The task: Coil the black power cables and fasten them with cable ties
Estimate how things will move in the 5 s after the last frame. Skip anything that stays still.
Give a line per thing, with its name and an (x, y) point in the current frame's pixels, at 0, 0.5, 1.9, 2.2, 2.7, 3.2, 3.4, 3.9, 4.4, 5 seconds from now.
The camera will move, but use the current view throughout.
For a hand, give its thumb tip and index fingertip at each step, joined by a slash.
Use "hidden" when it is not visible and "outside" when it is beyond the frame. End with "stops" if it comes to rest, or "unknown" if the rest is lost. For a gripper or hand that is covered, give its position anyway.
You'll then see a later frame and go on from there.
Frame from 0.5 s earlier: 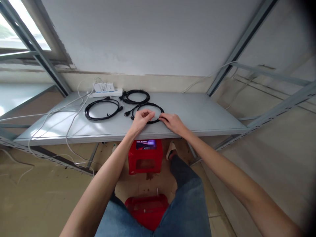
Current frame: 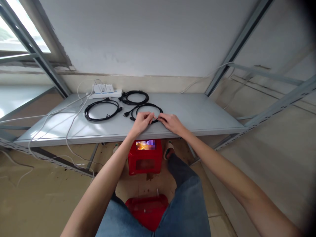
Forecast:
left hand: (156, 112)/(156, 120) (154, 113)/(155, 118) (154, 123)/(155, 122) stops

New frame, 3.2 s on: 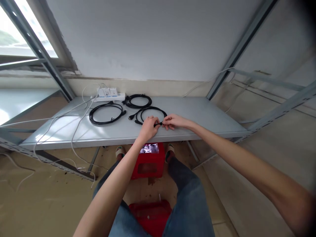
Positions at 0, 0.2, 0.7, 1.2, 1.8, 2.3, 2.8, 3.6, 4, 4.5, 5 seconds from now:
left hand: (158, 125)/(159, 125) (158, 125)/(159, 124) (158, 125)/(159, 125) (158, 125)/(159, 125) (158, 125)/(159, 124) (158, 125)/(159, 125) (158, 121)/(159, 125) (156, 120)/(155, 126) stops

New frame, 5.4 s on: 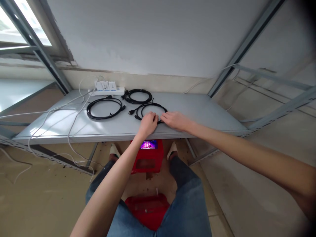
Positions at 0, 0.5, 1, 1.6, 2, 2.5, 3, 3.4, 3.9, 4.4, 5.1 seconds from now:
left hand: (156, 116)/(156, 122) (158, 122)/(161, 120) (159, 122)/(160, 123) (159, 123)/(160, 123) (159, 123)/(159, 123) (155, 123)/(158, 124) (156, 123)/(157, 124) (157, 123)/(159, 123) stops

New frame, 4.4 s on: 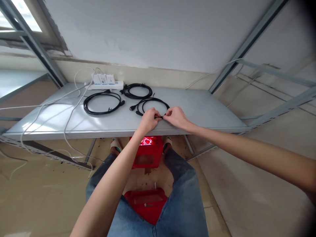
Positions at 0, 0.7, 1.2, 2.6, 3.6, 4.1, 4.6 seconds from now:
coiled black power cable: (154, 109) (153, 109) (153, 108) (157, 108) (171, 98) (171, 98) (172, 93)
left hand: (160, 119)/(161, 119) (160, 119)/(161, 119) (160, 118)/(165, 106) (155, 115)/(158, 97) (159, 109)/(150, 116) (152, 107)/(151, 110) (145, 107)/(151, 99)
right hand: (164, 117)/(165, 119) (162, 117)/(166, 120) (166, 111)/(167, 113) (160, 119)/(151, 114) (182, 103)/(178, 101) (165, 100)/(165, 100) (167, 93)/(163, 90)

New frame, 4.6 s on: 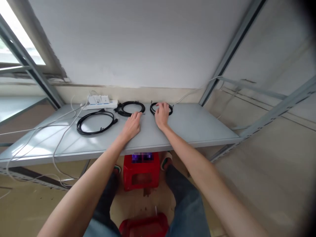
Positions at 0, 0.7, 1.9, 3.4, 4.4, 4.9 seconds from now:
coiled black power cable: (162, 109) (161, 110) (161, 110) (162, 110) (162, 112) (160, 116)
left hand: (137, 124)/(143, 116) (136, 125)/(143, 110) (136, 124)/(141, 114) (138, 122)/(135, 128) stops
right hand: (158, 110)/(153, 107) (144, 117)/(139, 119) (141, 118)/(136, 120) (150, 117)/(148, 112) (153, 117)/(152, 113) (147, 112)/(151, 118)

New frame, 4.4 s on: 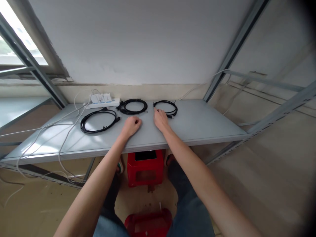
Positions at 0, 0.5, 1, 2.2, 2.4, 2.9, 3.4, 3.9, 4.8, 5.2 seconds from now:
coiled black power cable: (165, 109) (163, 113) (165, 111) (139, 108) (138, 107) (137, 108) (134, 108) stops
left hand: (140, 120)/(138, 126) (140, 120)/(138, 126) (140, 120)/(138, 126) (136, 114)/(135, 121) (134, 114)/(135, 121) (131, 114)/(132, 123) (139, 121)/(141, 114) (137, 120)/(140, 120) (140, 120)/(140, 120) (140, 119)/(141, 120)
right hand: (156, 114)/(155, 110) (149, 110)/(154, 116) (156, 113)/(156, 113) (137, 113)/(138, 116) (138, 113)/(138, 117) (139, 116)/(137, 120) (139, 116)/(138, 117) (138, 114)/(139, 116) (139, 114)/(143, 118) (142, 114)/(142, 117)

